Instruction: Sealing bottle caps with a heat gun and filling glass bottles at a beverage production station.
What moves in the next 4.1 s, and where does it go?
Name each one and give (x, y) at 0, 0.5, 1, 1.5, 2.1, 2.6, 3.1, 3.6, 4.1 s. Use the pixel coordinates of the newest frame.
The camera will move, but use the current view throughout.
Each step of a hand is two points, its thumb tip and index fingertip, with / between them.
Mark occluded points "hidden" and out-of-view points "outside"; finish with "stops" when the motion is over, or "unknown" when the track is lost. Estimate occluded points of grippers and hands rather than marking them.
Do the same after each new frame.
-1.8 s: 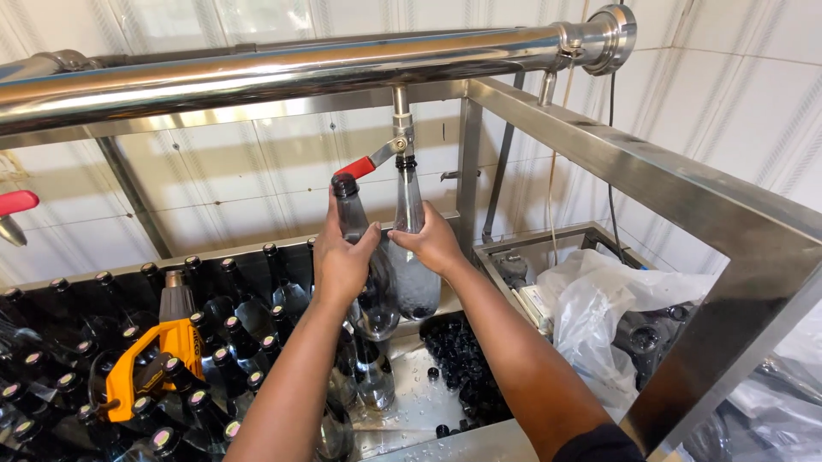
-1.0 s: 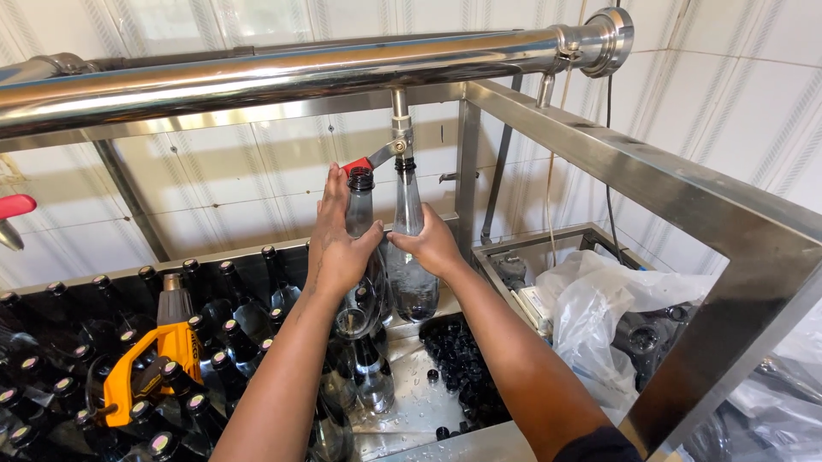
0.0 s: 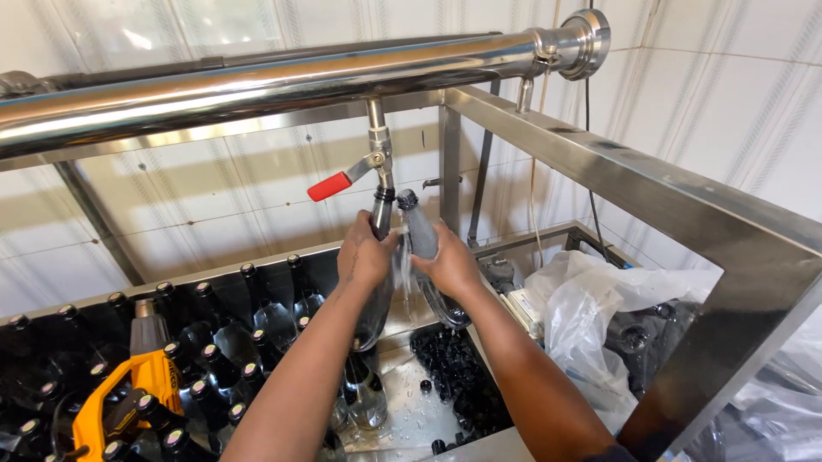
smoky transparent bottle: (434, 267) (429, 264) (418, 265) (451, 265) (461, 269) stops
smoky transparent bottle: (372, 280) (366, 284) (355, 286) (393, 263) (394, 256) (391, 260) (387, 267) (391, 265) (394, 261)
left hand: (393, 233)/(376, 225) (387, 240)/(369, 230) (375, 243)/(357, 232) (407, 218)/(381, 210) (414, 212)/(397, 215) (406, 219)/(386, 218) stops
right hand: (407, 256)/(428, 229) (402, 258)/(421, 231) (392, 257)/(409, 234) (434, 249)/(455, 231) (448, 254)/(465, 247) (454, 275)/(487, 263) (796, 439)/(775, 443) (776, 372)/(777, 359) (805, 388)/(817, 373)

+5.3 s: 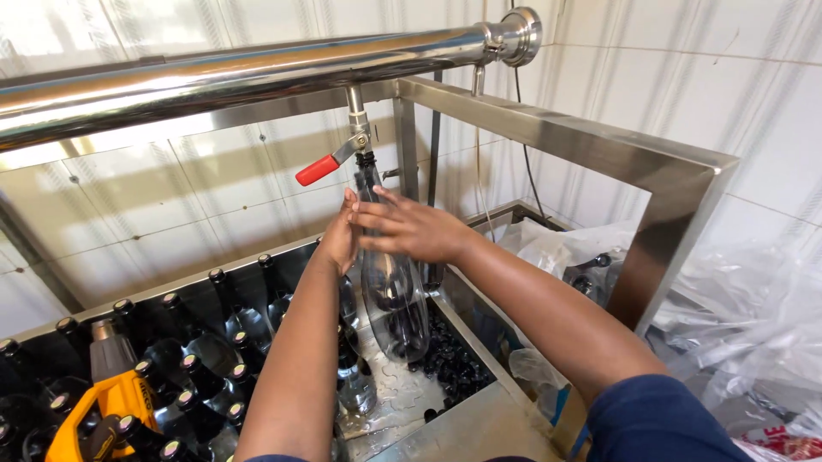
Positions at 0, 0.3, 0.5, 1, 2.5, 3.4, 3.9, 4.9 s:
smoky transparent bottle: (383, 237) (381, 231) (384, 227) (383, 236) (406, 243) (437, 252) (440, 258) (460, 238)
smoky transparent bottle: (389, 285) (381, 305) (376, 306) (390, 299) (348, 269) (374, 234) (385, 228) (359, 251)
left hand: (345, 189)/(368, 192) (358, 192)/(377, 202) (367, 189)/(372, 194) (375, 216)/(366, 219) (367, 201)/(346, 195) (380, 171)/(370, 179) (382, 158)/(377, 170) (359, 174)/(351, 186)
right hand: (387, 238)/(355, 245) (370, 242)/(352, 238) (382, 225)/(386, 185) (364, 216)/(374, 190) (386, 224)/(395, 199) (428, 234)/(439, 225) (431, 247)/(444, 236) (620, 341)/(648, 340)

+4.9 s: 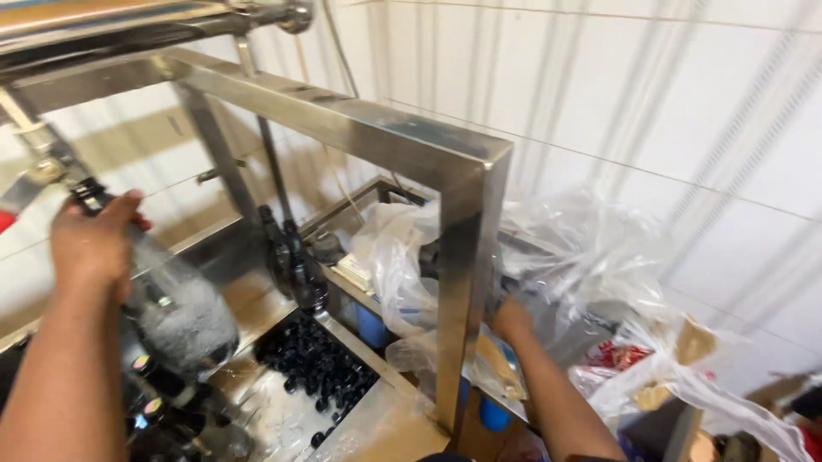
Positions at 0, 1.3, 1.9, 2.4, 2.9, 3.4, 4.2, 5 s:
smoky transparent bottle: (164, 293) (190, 266) (183, 273) (195, 271) (240, 261) (227, 262) (227, 265) (301, 278)
smoky transparent bottle: (495, 293) (167, 317) (137, 348) (126, 344) (147, 307) (143, 309) (146, 318) (191, 285)
left hand: (132, 190)/(123, 209) (160, 242)/(139, 190) (126, 255)/(113, 239) (127, 264)/(92, 259) (156, 240)/(132, 229) (152, 244)/(128, 232) (154, 247)/(126, 235) (183, 224)/(149, 219)
right hand: (488, 297)/(511, 287) (115, 185)/(138, 182) (107, 269)/(123, 238) (138, 269)/(157, 242) (191, 258)/(213, 214) (184, 261)/(201, 217) (180, 264)/(203, 222) (275, 266)/(294, 252)

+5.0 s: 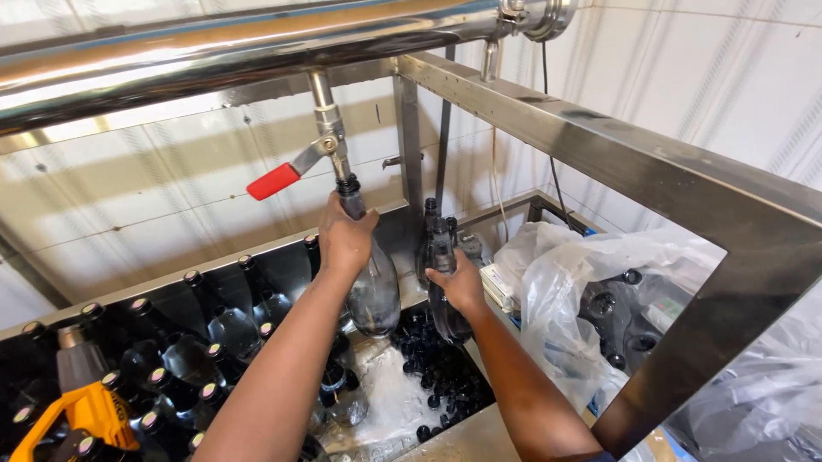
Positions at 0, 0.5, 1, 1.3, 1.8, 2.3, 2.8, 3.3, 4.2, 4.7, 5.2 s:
smoky transparent bottle: (447, 285) (465, 282) stops
smoky transparent bottle: (367, 267) (362, 252) (353, 256) (354, 254) (353, 259) (354, 260) (358, 262) (361, 246) (379, 266) (394, 277) (395, 267)
smoky transparent bottle: hidden hidden hidden hidden (648, 362) (656, 339) (718, 459) (347, 309) (365, 304) (322, 279) (327, 277)
left hand: (377, 213)/(352, 202) (366, 194)/(353, 192) (364, 199)/(346, 192) (360, 200)/(341, 196) (359, 196)/(339, 193) (365, 200)/(344, 198) (323, 189)/(359, 181) (266, 195)/(355, 192) (363, 233)/(359, 230) (346, 231)/(327, 215) (346, 222)/(330, 213)
right hand: (429, 267)/(447, 258) (448, 269)/(464, 266) (443, 286)/(483, 261) (533, 368)/(547, 339) (669, 397)/(683, 392) (643, 359)/(685, 344) outside (369, 409)/(354, 422) (339, 233)/(344, 219) (362, 254)/(375, 228) (361, 245)/(369, 219)

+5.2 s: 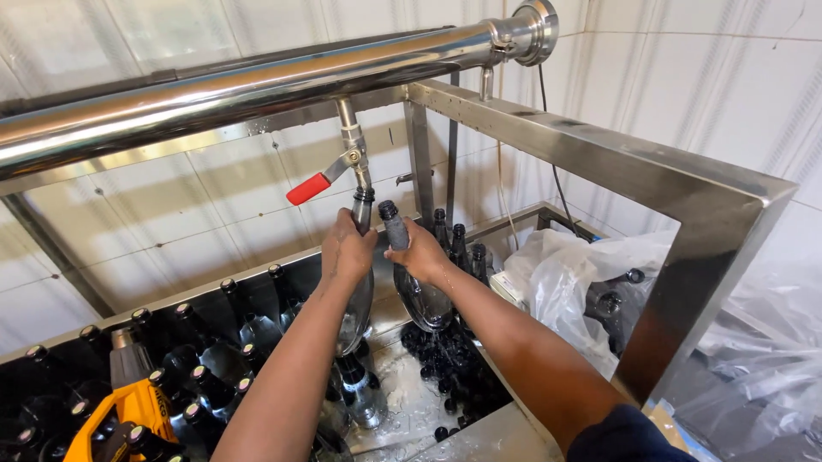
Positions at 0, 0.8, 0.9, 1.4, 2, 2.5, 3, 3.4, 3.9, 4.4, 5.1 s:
smoky transparent bottle: (415, 272) (406, 271) (411, 271) (411, 265) (419, 282) (494, 316) (499, 304) stops
smoky transparent bottle: (355, 280) (346, 285) (350, 283) (352, 283) (356, 281) (384, 254) (370, 262) (362, 266) (358, 267) (362, 270) (365, 261)
smoky transparent bottle: hidden hidden hidden hidden hidden hidden hidden hidden (624, 385) (699, 403) (399, 321)
left hand: (372, 230)/(357, 223) (365, 237)/(349, 227) (369, 236)/(353, 226) (368, 237)/(352, 227) (373, 231)/(354, 222) (384, 200)/(369, 202) (377, 210)/(360, 209) (367, 217)/(353, 217) (353, 213)/(344, 211) (362, 214)/(345, 220) (347, 202)/(361, 199)
right hand: (384, 253)/(390, 230) (374, 249)/(382, 225) (381, 252)/(388, 223) (377, 247)/(384, 223) (395, 263)/(405, 241) (481, 297)/(495, 290) (468, 326)/(505, 287) (720, 361)/(710, 359) (633, 396)/(640, 410) (722, 387)/(702, 382) (342, 266)/(368, 241)

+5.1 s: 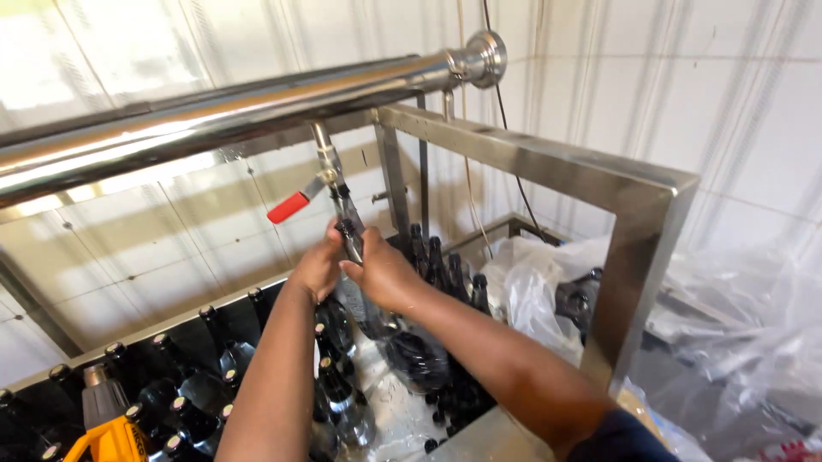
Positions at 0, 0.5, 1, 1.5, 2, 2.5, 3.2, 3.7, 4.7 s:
smoky transparent bottle: (360, 269) (373, 255) (396, 284) (406, 273) (394, 266) (400, 267) (400, 267) (405, 275) (393, 283)
smoky transparent bottle: (396, 321) (378, 317) (337, 303) (340, 292) (333, 300) (339, 297) (339, 297) (340, 293) (363, 262)
left hand: (341, 215)/(352, 212) (344, 223)/(350, 224) (355, 236)/(341, 235) (359, 221)/(347, 222) (350, 230)/(335, 229) (354, 225)/(343, 225) (357, 228)/(343, 228) (354, 221)/(336, 220) (359, 201)/(357, 210)
right hand: (340, 274)/(362, 250) (344, 248)/(346, 224) (365, 263)/(380, 242) (378, 261)/(389, 241) (365, 256)/(375, 238) (373, 254)/(384, 233) (372, 258)/(382, 236) (376, 263)/(388, 249) (385, 304)/(399, 283)

